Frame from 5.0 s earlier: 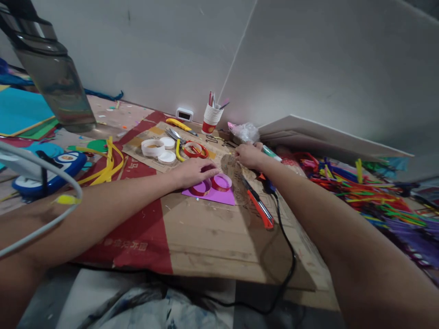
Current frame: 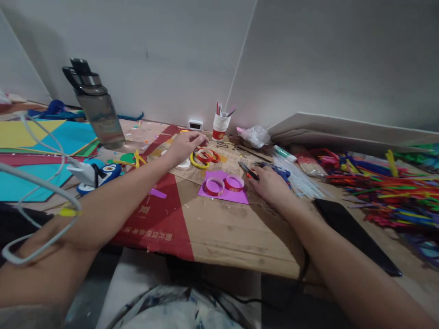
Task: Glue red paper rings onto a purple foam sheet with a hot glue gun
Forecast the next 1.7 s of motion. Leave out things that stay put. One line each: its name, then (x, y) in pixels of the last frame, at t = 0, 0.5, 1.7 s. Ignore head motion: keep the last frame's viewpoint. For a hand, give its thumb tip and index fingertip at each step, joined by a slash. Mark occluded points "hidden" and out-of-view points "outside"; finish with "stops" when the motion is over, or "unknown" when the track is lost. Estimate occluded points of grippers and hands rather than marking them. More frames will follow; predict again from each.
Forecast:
purple foam sheet with red rings: (224, 187) (224, 186) (226, 172)
left hand: (206, 138)/(209, 145) (210, 173)/(208, 175) (218, 165)/(215, 161)
right hand: (250, 176)/(251, 170) (235, 182)/(234, 170) (240, 169)/(241, 153)

